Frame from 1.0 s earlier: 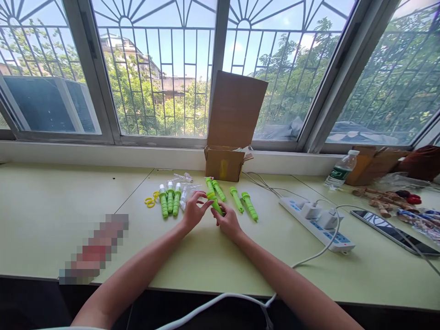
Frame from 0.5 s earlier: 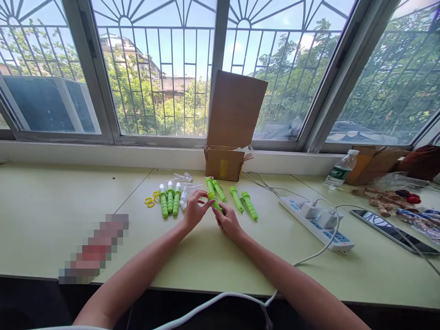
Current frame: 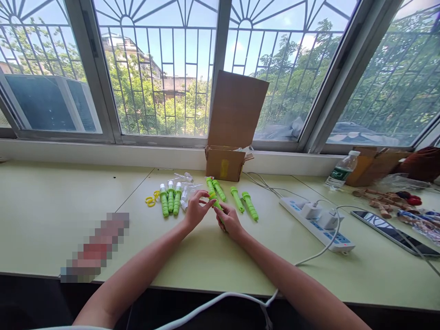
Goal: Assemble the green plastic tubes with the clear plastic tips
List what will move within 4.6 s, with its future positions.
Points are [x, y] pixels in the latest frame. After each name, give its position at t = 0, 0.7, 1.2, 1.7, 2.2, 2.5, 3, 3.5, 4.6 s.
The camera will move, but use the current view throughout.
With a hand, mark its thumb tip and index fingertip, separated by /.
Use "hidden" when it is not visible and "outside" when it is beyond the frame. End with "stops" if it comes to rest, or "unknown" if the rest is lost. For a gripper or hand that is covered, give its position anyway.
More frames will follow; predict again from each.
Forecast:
right hand: [214, 208]/[215, 212] [216, 207]/[212, 208] [215, 210]/[212, 209] [213, 209]/[212, 204] [214, 208]/[214, 212] stops

